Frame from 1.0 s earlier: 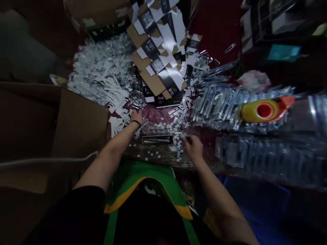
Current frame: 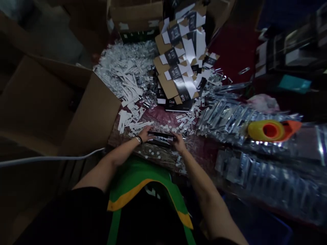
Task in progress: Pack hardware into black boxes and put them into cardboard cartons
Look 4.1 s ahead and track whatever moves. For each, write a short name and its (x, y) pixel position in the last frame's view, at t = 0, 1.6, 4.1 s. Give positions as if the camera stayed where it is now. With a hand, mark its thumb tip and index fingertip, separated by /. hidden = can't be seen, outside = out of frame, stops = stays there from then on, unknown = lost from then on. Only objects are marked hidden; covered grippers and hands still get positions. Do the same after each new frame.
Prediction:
stack of flat black box blanks: (179, 61) (179, 61) (183, 50)
left hand: (151, 136)/(152, 127) (157, 152)/(169, 146) (170, 15)/(168, 27)

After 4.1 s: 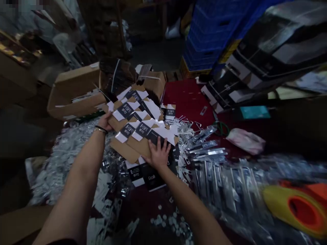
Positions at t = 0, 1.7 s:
stack of flat black box blanks: (141, 128) (158, 164)
left hand: (115, 109)/(119, 113) (137, 171)/(125, 159)
right hand: (145, 157)/(150, 141) (173, 176)/(182, 168)

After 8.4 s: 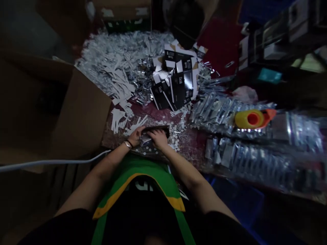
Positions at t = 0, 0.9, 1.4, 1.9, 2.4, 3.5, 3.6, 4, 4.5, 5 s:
open black hardware box: (155, 131) (167, 133) (167, 133) (167, 133) (163, 129) (151, 120) (154, 115) (156, 110) stops
bunch of small white discs: hidden (182, 138) (182, 138) (182, 138) (182, 138) (182, 138) (182, 138) (167, 141) (163, 143) (162, 147)
left hand: (145, 136)/(146, 127) (143, 143)/(140, 137) (175, 147)/(175, 147) (181, 122)/(182, 117) (159, 132)/(159, 123) (152, 114)/(151, 115) (155, 108)/(155, 109) (162, 111)/(167, 106) (174, 127)/(181, 122) (151, 151)/(155, 145)
right hand: (150, 141)/(146, 133) (182, 139)/(189, 132) (183, 141)/(183, 137) (186, 131)/(185, 128) (186, 126)/(183, 126) (167, 130)/(171, 123) (165, 130)/(171, 124) (173, 138)/(181, 136) (174, 136)/(177, 130) (168, 154)/(169, 145)

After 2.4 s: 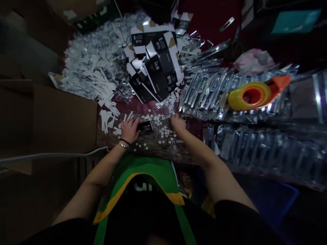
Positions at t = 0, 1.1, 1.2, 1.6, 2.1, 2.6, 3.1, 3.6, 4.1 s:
open black hardware box: (140, 127) (129, 119) (133, 114) (134, 108) (136, 109) stops
bunch of small white discs: (165, 132) (165, 132) (165, 132) (153, 137) (152, 139) (150, 144) (143, 146) (137, 147) (137, 147)
left hand: (140, 130)/(139, 121) (127, 113)/(128, 114) (131, 107)/(132, 107) (137, 108)/(142, 101) (161, 122)/(169, 115) (139, 149)/(142, 143) (128, 151)/(132, 150) (123, 156)/(124, 156) (132, 143)/(129, 131)
right hand: (173, 119)/(172, 118) (153, 126)/(158, 118) (152, 126)/(158, 119) (161, 133)/(170, 130) (162, 131)/(166, 124) (156, 150)/(158, 141) (138, 146)/(142, 137) (125, 136)/(124, 128) (145, 130)/(143, 124)

